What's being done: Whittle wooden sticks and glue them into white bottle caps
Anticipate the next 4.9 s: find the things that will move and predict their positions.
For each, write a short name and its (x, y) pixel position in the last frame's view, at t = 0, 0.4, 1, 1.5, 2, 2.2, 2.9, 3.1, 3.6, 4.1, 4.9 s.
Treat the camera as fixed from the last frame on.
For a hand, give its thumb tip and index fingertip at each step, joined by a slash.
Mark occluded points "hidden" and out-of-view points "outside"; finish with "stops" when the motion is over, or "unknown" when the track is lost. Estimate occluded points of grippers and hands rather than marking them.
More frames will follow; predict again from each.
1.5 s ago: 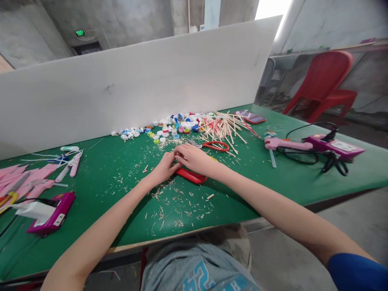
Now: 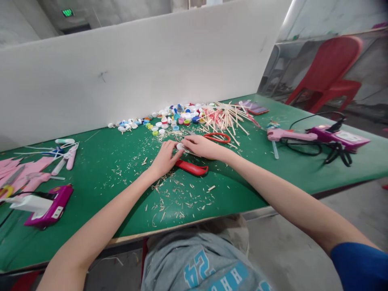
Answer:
white bottle cap with short stick: (180, 146) (179, 146) (179, 145) (181, 149) (171, 141) (161, 137) (184, 152) (184, 152) (211, 139) (242, 124) (260, 145)
left hand: (182, 150)/(181, 149) (180, 150)/(181, 143) (181, 148)/(180, 144) (182, 152)/(184, 142) (170, 144)/(165, 132) (142, 135)/(144, 134) (136, 136)/(142, 141) (144, 137)/(149, 142) (179, 146)/(181, 148) (246, 123)/(239, 125) (266, 146)/(263, 144)
right hand: (182, 141)/(188, 148) (182, 143)/(189, 150) (182, 144)/(187, 150) (183, 147)/(181, 151) (175, 137)/(176, 139) (165, 134)/(166, 137) (160, 119)/(171, 131) (181, 146)/(181, 141) (189, 150)/(186, 150) (246, 123)/(242, 120) (291, 139)/(297, 135)

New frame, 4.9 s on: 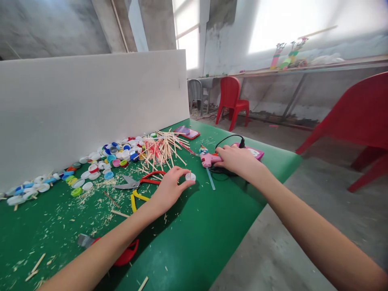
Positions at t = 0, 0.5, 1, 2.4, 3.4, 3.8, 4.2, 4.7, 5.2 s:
pink hot glue gun: (211, 159) (208, 152) (230, 154) (215, 165) stops
right hand: (215, 161)/(218, 155) (214, 156)/(215, 154) (223, 167)/(244, 171) (213, 176)/(225, 183) (213, 175)/(229, 184) (213, 174)/(232, 184) (214, 174)/(234, 185) (214, 175)/(235, 185) (216, 175)/(237, 185)

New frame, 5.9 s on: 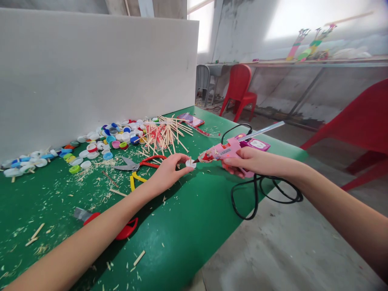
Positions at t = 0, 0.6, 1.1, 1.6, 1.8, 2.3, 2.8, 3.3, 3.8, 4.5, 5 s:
pink hot glue gun: (224, 152) (224, 151) (224, 151) (225, 151) (225, 150) (225, 148) (227, 146) (230, 149) (228, 147) (231, 145) (238, 142)
left hand: (193, 168)/(190, 162) (193, 167)/(190, 157) (192, 167)/(189, 157) (193, 167)/(189, 156) stops
right hand: (221, 161)/(231, 174) (220, 162)/(231, 174) (220, 162)/(231, 174) (220, 161)/(231, 175) (220, 161)/(230, 175) (219, 160)/(228, 172) (218, 158)/(227, 170) (222, 160)/(231, 174) (219, 159)/(228, 172) (221, 155)/(230, 168) (230, 153)/(239, 166)

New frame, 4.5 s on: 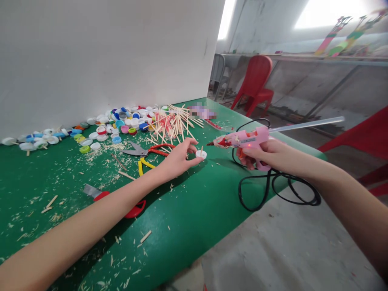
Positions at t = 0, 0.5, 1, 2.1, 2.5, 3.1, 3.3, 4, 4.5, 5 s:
white bottle cap with short stick: (201, 154) (200, 153) (166, 142) (103, 156) (96, 154) (78, 154) (73, 154) (72, 163) (89, 146) (89, 146)
pink hot glue gun: (246, 140) (254, 138) (249, 132) (226, 136) (218, 137) stops
left hand: (202, 159)/(198, 146) (203, 157)/(198, 145) (167, 144)/(161, 131) (97, 159)/(90, 151) (85, 159)/(78, 150) (54, 154)/(44, 146) (45, 154)/(35, 147) (40, 168)/(26, 154) (35, 154)/(22, 151) (47, 154)/(46, 154)
right hand: (238, 148)/(244, 163) (248, 147)/(253, 163) (246, 137)/(251, 152) unknown

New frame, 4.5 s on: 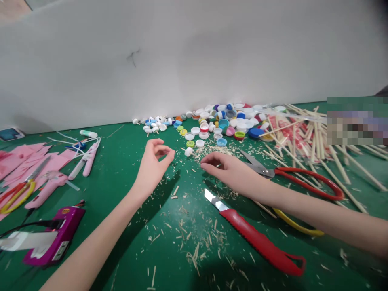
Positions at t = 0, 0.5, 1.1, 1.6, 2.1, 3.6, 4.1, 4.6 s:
white bottle cap with short stick: (189, 151) (189, 151) (189, 151) (189, 151) (199, 148) hidden hidden hidden
left hand: (173, 152)/(163, 145) (178, 153)/(174, 151) (191, 153)/(188, 149) (189, 168)/(183, 163) (162, 195)/(159, 186) unknown
right hand: (200, 165)/(201, 166) (243, 178)/(246, 181) (276, 213)/(271, 214) (216, 151)/(212, 149) (202, 152)/(200, 147) (167, 128)/(171, 122) (238, 138)/(253, 151) (261, 220)/(264, 222)

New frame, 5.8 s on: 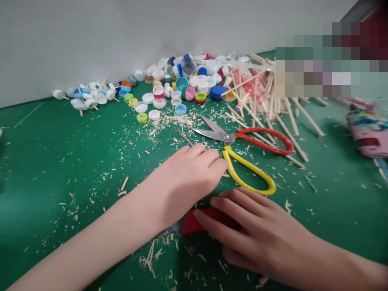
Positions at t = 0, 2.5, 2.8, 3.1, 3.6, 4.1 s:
red utility knife: (199, 221) hidden hidden hidden (184, 208) (187, 204)
wooden stick: hidden (145, 179) (146, 177) (142, 181) (140, 188) (139, 189)
left hand: (212, 172)/(213, 174) (146, 186)/(147, 186) (143, 183)/(150, 184) (142, 182)/(146, 182) (142, 182)/(142, 181) (142, 183)/(141, 182)

